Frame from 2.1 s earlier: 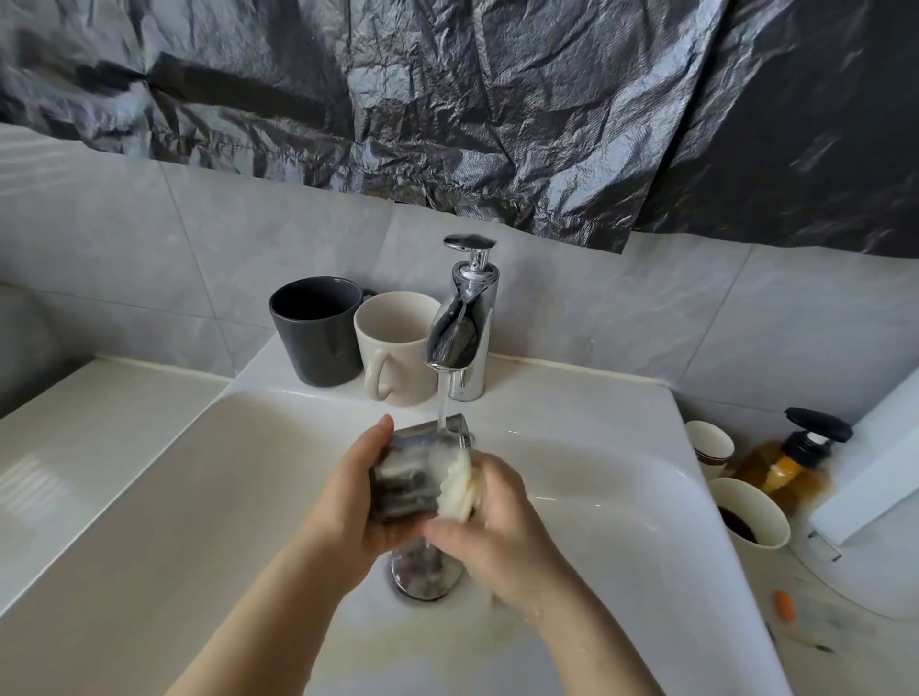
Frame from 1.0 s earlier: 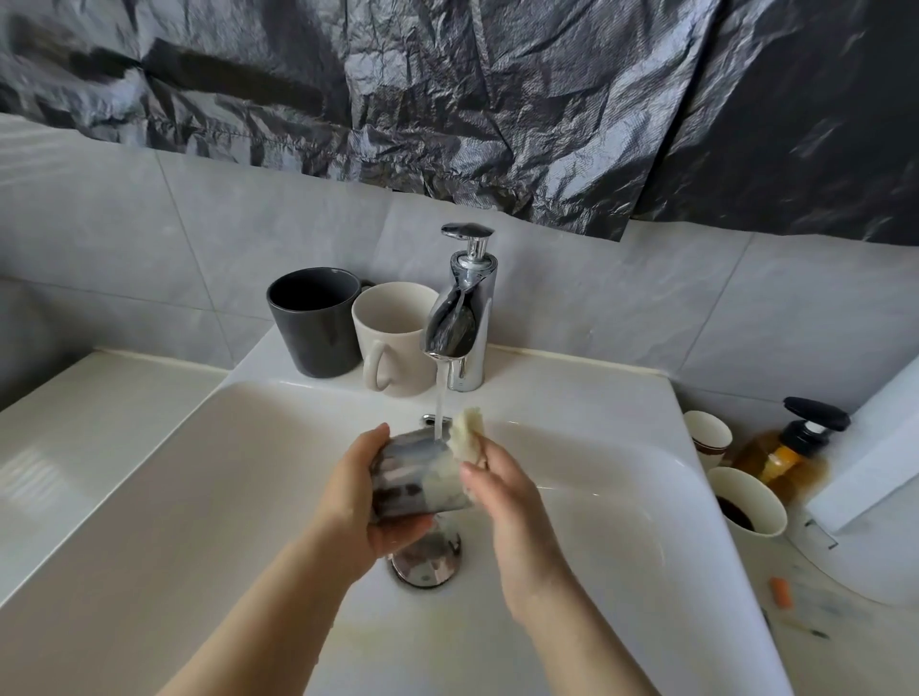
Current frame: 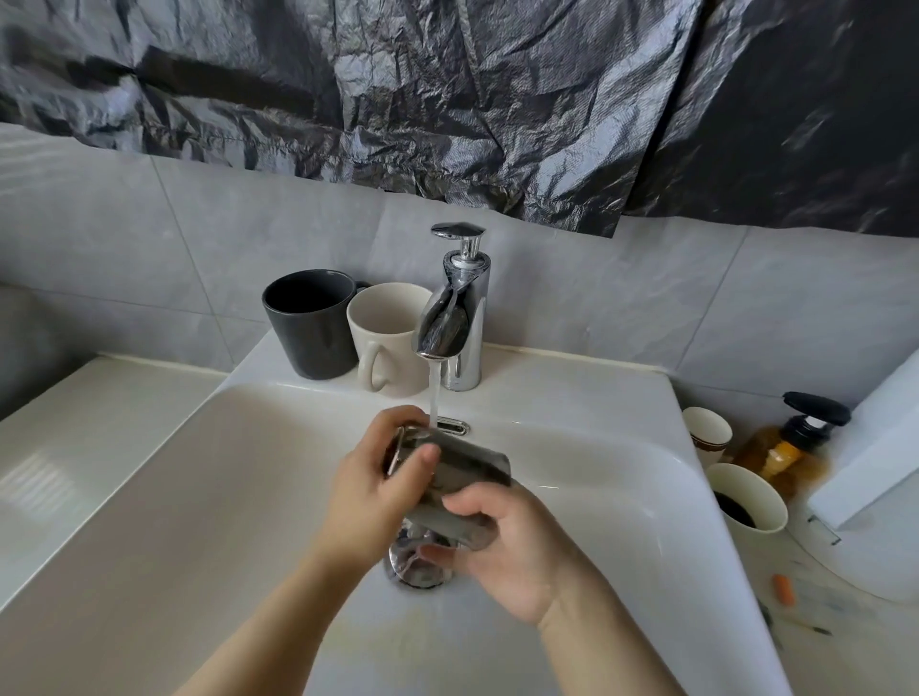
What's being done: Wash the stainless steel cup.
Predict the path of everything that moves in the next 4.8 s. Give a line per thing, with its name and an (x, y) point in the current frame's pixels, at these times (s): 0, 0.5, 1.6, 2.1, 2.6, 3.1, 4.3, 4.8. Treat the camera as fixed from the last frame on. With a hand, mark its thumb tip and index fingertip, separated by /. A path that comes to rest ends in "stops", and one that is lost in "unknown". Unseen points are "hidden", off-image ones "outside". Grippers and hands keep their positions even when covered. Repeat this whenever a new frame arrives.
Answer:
stainless steel cup: (451, 484) (452, 471) (435, 470) (442, 475) (435, 466) (435, 476) (441, 478) (421, 471)
cream dishcloth: hidden hidden hidden hidden (432, 464) hidden (441, 534) (492, 459)
left hand: (432, 446)/(434, 428) (433, 440)/(435, 413) (428, 433)/(431, 418) (446, 471)/(442, 436) (411, 404)/(448, 455) (446, 444)/(440, 442) (440, 440)/(435, 442) (406, 430)/(429, 462)
right hand: (444, 512)/(405, 468) (428, 508)/(412, 477) (443, 511)/(406, 454) (437, 501)/(432, 458) (422, 512)/(402, 465) (409, 525)/(385, 487) (477, 432)/(447, 442) (485, 434)/(507, 440)

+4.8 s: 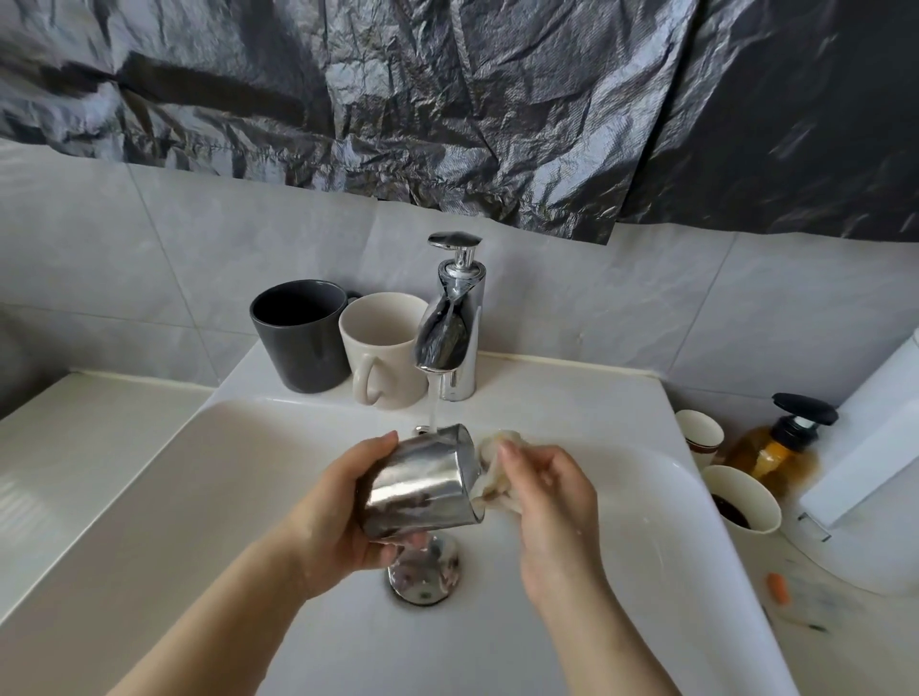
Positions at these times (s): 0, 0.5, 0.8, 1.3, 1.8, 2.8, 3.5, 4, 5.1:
stainless steel cup: (421, 485) (423, 523) (437, 471) (451, 547) (417, 501) (414, 494) (420, 528) (418, 527) (572, 508)
cream dishcloth: (494, 471) (473, 470) (465, 574) (495, 597) (468, 503) (450, 534) (468, 604) (493, 570) (639, 632)
left hand: (405, 443)/(429, 474) (433, 472)/(431, 507) (433, 457)/(421, 436) (462, 527)/(451, 478) (421, 490)/(423, 457) (428, 493)/(440, 445) (437, 455)/(469, 504) (459, 552)/(422, 459) (636, 503)/(545, 434)
right hand: (485, 445)/(509, 451) (460, 492)/(440, 445) (446, 510)/(437, 526) (464, 466)/(461, 471) (458, 497)/(438, 447) (452, 447)/(471, 408) (462, 461)/(446, 467) (493, 484)/(490, 500) (638, 480)/(633, 485)

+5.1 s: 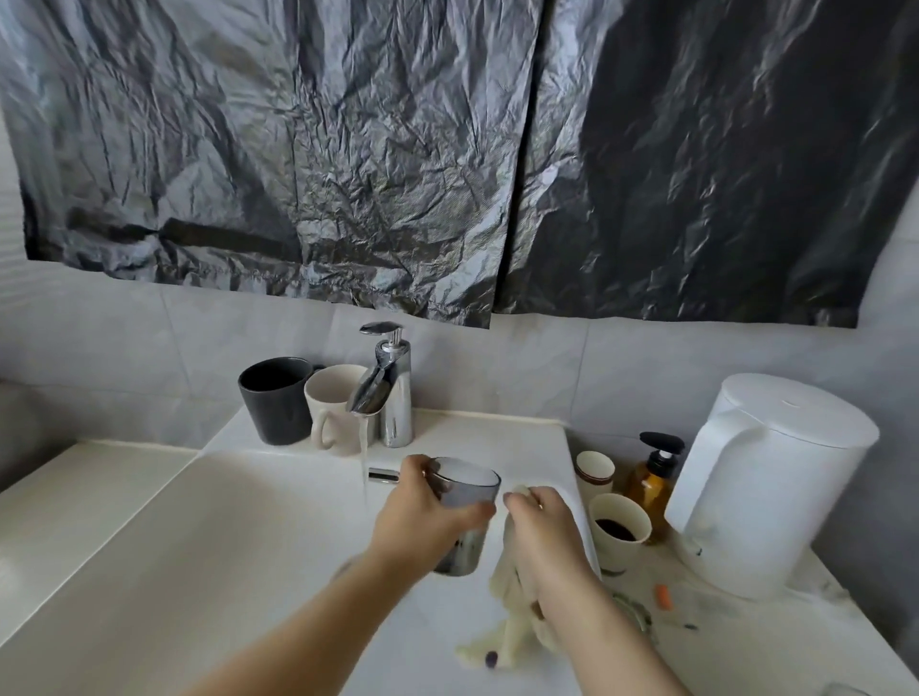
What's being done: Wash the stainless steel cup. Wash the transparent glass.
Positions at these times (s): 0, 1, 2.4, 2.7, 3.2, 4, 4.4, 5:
stainless steel cup: (461, 514) (454, 418) stops
cream dishcloth: (505, 603) (514, 557) outside outside outside (731, 650) (527, 579) (416, 559)
transparent glass: (843, 690) (843, 690) (843, 690) (843, 690) outside (686, 545) (479, 524) (365, 506)
left hand: (498, 504)/(445, 462) (481, 421)/(451, 401) (802, 645)/(813, 648) outside/(804, 695) outside (715, 611)/(683, 520) (499, 566)/(486, 475) (390, 528)/(367, 480)
right hand: (508, 491)/(506, 495) (514, 464)/(509, 460) (885, 674)/(856, 674) outside outside (735, 555)/(761, 586) (517, 506)/(526, 522) (410, 482)/(417, 493)

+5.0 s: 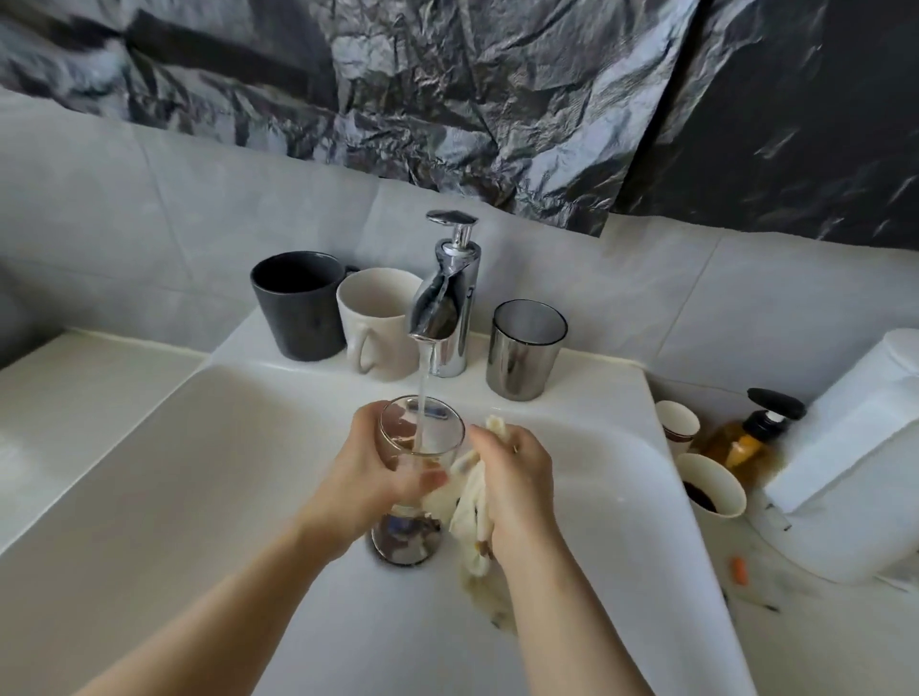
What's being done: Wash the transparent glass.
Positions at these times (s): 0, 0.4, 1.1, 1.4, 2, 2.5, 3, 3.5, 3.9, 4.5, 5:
cream dishcloth: (474, 517) (488, 534) (487, 532) (473, 530) (443, 532) (446, 524) (440, 498) (419, 524) (429, 552) (425, 544) (429, 542)
transparent glass: (418, 453) (416, 463) (420, 478) (402, 485) (407, 473) (408, 458) (407, 458) (397, 465) (420, 462) (406, 460) (409, 454)
left hand: (450, 484)/(415, 418) (435, 453)/(425, 429) (416, 423)/(445, 474) (405, 430)/(427, 480) (403, 397)/(417, 433) (417, 401)/(420, 433) (401, 390)/(436, 437) (397, 393)/(428, 433) (400, 398)/(419, 430) (412, 403)/(418, 432) (402, 413)/(425, 437)
right hand: (469, 425)/(475, 439) (501, 469)/(507, 456) (497, 448)/(524, 427) (487, 440)/(506, 444) (421, 418)/(411, 390) (421, 436)/(418, 419) (434, 428)/(423, 428) (417, 418)/(403, 398) (453, 414)/(456, 380) (440, 422)/(447, 377) (442, 411)/(448, 373)

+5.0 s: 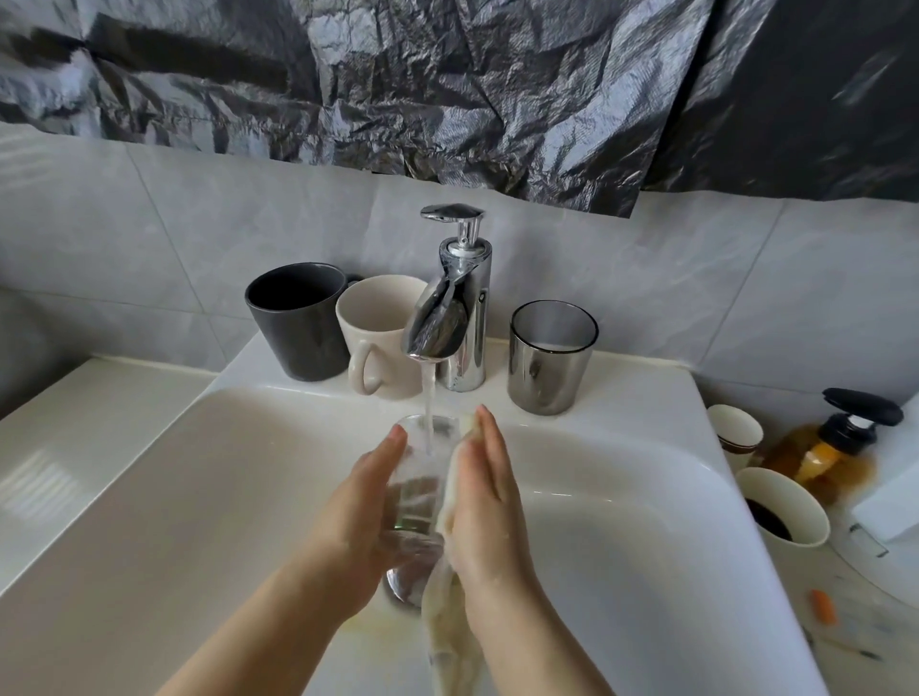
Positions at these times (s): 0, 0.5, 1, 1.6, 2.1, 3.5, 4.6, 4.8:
cream dishcloth: (447, 588) (432, 584) (442, 581) (427, 588) (449, 573) (446, 587) (446, 574) (455, 591)
transparent glass: (421, 485) (408, 492) (423, 476) (405, 481) (428, 470) (433, 477) (422, 480) (444, 482)
left hand: (412, 437)/(440, 462) (415, 425)/(453, 447) (416, 413)/(447, 441) (418, 419)/(437, 452) (401, 421)/(452, 452) (439, 433)/(462, 459) (436, 437)/(461, 463) (431, 441)/(461, 465)
right hand: (456, 434)/(463, 389) (442, 437)/(444, 385) (452, 425)/(463, 378) (430, 448)/(434, 390) (462, 415)/(469, 377) (468, 427)/(483, 381) (460, 440)/(484, 392) (500, 425)/(500, 392)

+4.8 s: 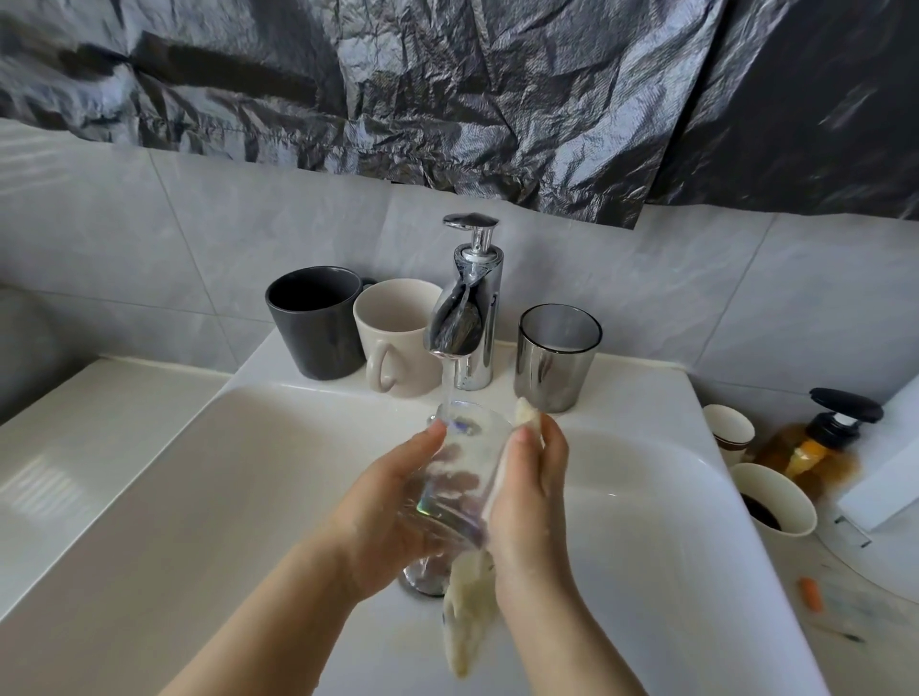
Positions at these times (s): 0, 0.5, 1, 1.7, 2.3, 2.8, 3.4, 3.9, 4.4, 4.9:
cream dishcloth: (471, 574) (462, 569) (469, 560) (497, 524) (494, 452) (450, 464) (413, 483) (432, 493) (467, 470) (461, 474)
transparent glass: (458, 474) (443, 466) (446, 468) (432, 459) (440, 489) (423, 471) (433, 481) (433, 490) (465, 473) (460, 475)
left hand: (447, 435)/(473, 459) (456, 427)/(462, 451) (439, 433)/(471, 452) (424, 436)/(440, 450) (428, 452)/(441, 480) (412, 420)/(423, 446) (431, 417)/(428, 440) (427, 424)/(439, 456) (461, 426)/(466, 436) (440, 421)/(460, 422)
right hand: (511, 419)/(511, 389) (483, 435)/(494, 394) (489, 420)/(508, 378) (525, 414)/(524, 400) (526, 436)/(512, 427) (439, 500)/(436, 440) (401, 557)/(392, 467) (429, 548)/(411, 481) (432, 491)/(427, 447) (448, 509)/(422, 453)

